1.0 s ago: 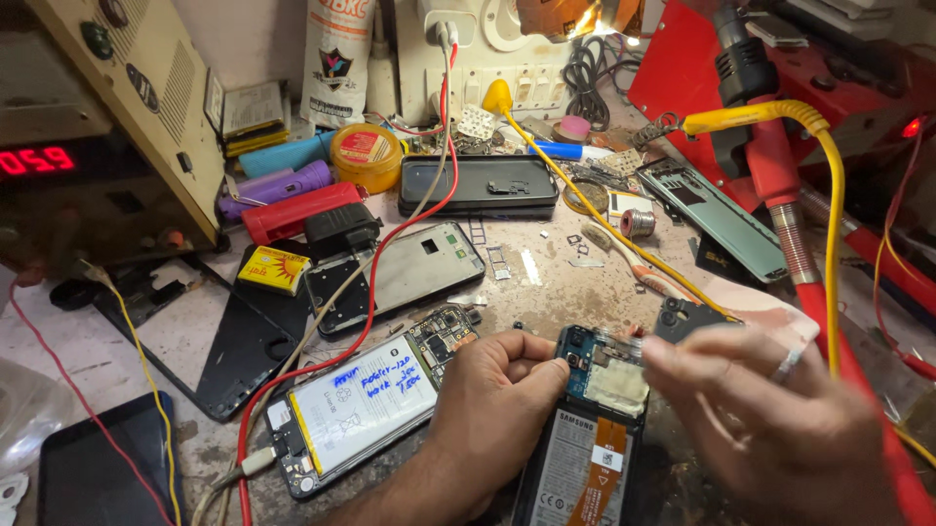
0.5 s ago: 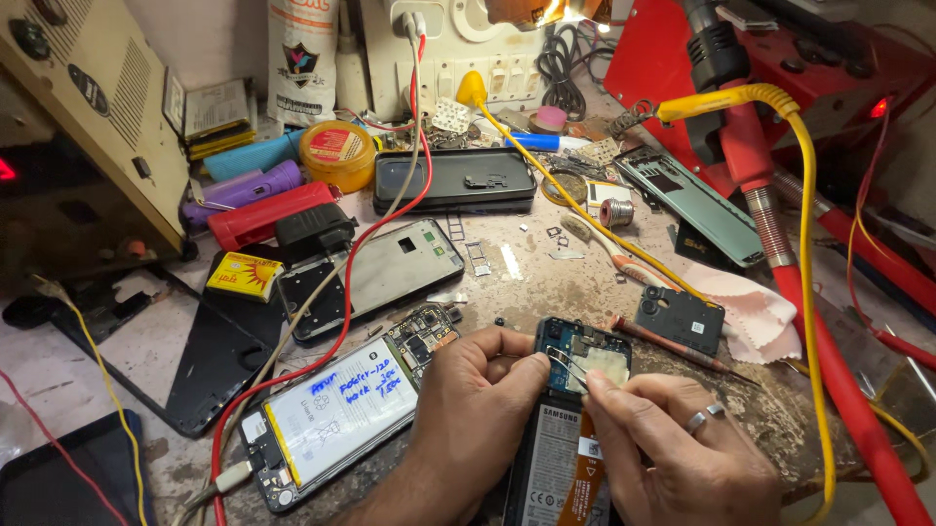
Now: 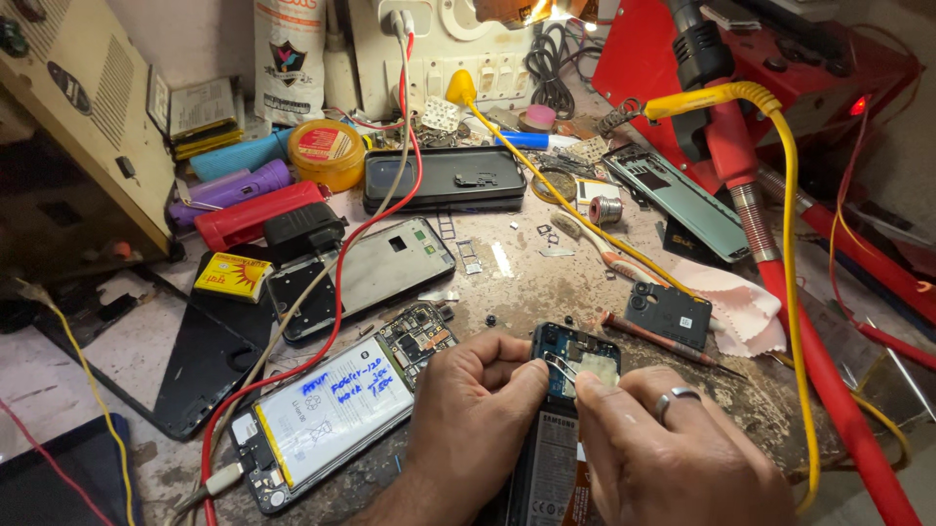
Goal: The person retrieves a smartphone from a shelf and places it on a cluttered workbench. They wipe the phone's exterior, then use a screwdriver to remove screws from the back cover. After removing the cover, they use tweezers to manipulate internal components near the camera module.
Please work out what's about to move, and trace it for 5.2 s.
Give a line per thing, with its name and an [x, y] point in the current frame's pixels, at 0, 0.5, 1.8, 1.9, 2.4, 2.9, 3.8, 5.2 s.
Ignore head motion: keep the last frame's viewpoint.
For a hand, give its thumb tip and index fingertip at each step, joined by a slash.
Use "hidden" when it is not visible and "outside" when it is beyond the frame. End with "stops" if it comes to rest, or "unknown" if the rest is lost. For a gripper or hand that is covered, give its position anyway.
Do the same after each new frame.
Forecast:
metal tweezers: [570, 374] [574, 354] [573, 371] [572, 370] [585, 346] [594, 379] [579, 372] [575, 357]
right hand: [587, 412]/[594, 382] [630, 386]/[595, 360] [590, 412]/[594, 376] [595, 416]/[594, 377] [635, 369]/[591, 347] [610, 407]/[612, 369] [591, 409]/[601, 375] [639, 395]/[594, 363]

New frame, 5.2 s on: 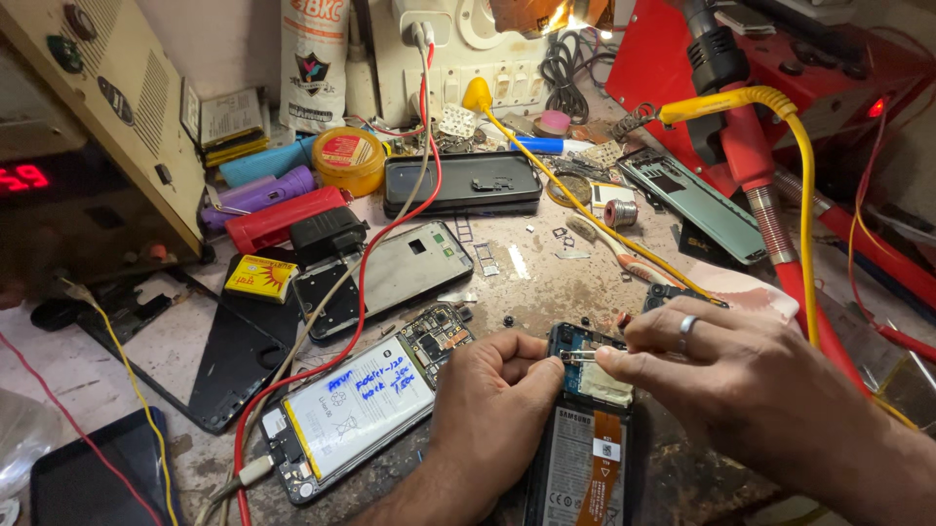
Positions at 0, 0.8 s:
right hand: [652, 392]/[607, 360] [606, 409]/[612, 375]

